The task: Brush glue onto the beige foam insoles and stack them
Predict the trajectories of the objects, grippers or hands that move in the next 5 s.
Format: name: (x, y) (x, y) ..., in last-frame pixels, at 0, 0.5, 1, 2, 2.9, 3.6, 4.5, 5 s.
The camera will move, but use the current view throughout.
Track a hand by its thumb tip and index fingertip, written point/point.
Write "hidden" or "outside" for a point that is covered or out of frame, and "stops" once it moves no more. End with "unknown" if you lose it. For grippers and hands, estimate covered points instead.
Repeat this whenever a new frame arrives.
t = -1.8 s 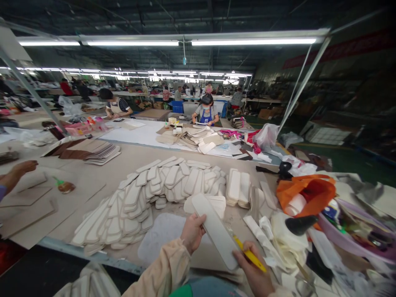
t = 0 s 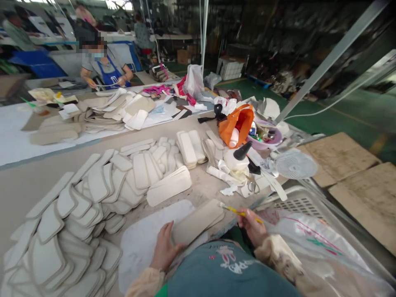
yellow glue brush: (241, 214) (209, 228) (197, 229) (201, 233) (230, 208) (232, 205) (207, 219) (204, 224)
left hand: (182, 241)/(175, 223) (185, 252)/(177, 229) (183, 248)/(176, 230) stops
right hand: (247, 212)/(239, 213) (208, 230)/(205, 229) (195, 233)/(192, 233) (198, 237)/(195, 236) (228, 209)/(225, 209) (228, 208)/(225, 207) (204, 223)/(201, 222) (202, 228)/(198, 226)

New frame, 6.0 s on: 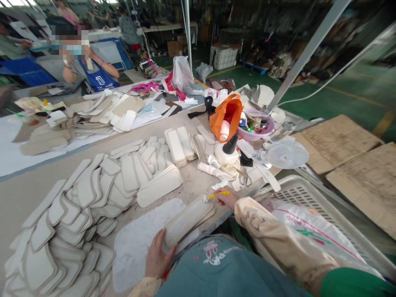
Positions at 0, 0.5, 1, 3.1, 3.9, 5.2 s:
yellow glue brush: (218, 194) (223, 198) (234, 196) hidden (215, 200) (205, 194)
off-white foam insert: (159, 186) (159, 186) (159, 186) (195, 220) (189, 221) (185, 219)
left hand: (172, 243)/(165, 229) (172, 243)/(165, 230) (170, 245)/(162, 230) (176, 229)/(181, 229) (170, 243)/(164, 243) (166, 236)/(163, 237)
right hand: (214, 196)/(213, 195) (219, 201)/(217, 200) (230, 197)/(227, 194) unknown

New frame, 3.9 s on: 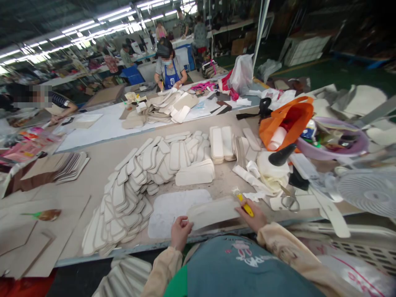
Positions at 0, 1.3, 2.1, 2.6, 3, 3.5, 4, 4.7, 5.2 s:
yellow glue brush: (244, 205) (234, 196) (217, 204) (242, 202) (244, 202) (246, 203) (242, 206) (240, 206) (238, 210)
beige foam insole: (215, 223) (215, 223) (215, 223) (217, 207) (207, 202) (216, 206) (212, 209) (207, 211) (202, 211)
off-white foam insert: (213, 212) (209, 210) (210, 208) (216, 206) (205, 193) (210, 195) (207, 198) stops
left hand: (193, 222)/(188, 220) (190, 216)/(187, 215) (191, 213)/(187, 213) unknown
right hand: (238, 208)/(243, 208) (230, 201)/(231, 200) (216, 217)/(215, 212) (236, 212)/(236, 207) unknown

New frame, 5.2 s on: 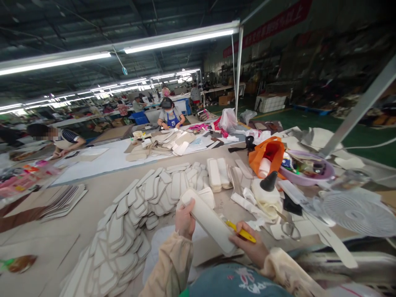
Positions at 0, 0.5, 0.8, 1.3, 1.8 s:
yellow glue brush: (240, 232) (240, 233) (239, 232) (236, 225) (238, 232)
beige foam insole: (209, 222) (208, 223) (208, 223) (217, 224) (207, 223)
off-white foam insert: (209, 220) (208, 221) (208, 221) (217, 223) (206, 222)
left hand: (195, 199)/(193, 197) (194, 200)/(193, 198) (194, 201)/(194, 197) (212, 206)/(213, 206) (195, 203)/(197, 202)
right hand: (232, 236)/(240, 235) (231, 238)/(238, 237) (231, 239)/(238, 237) (222, 229)/(231, 226) (228, 243)/(236, 235)

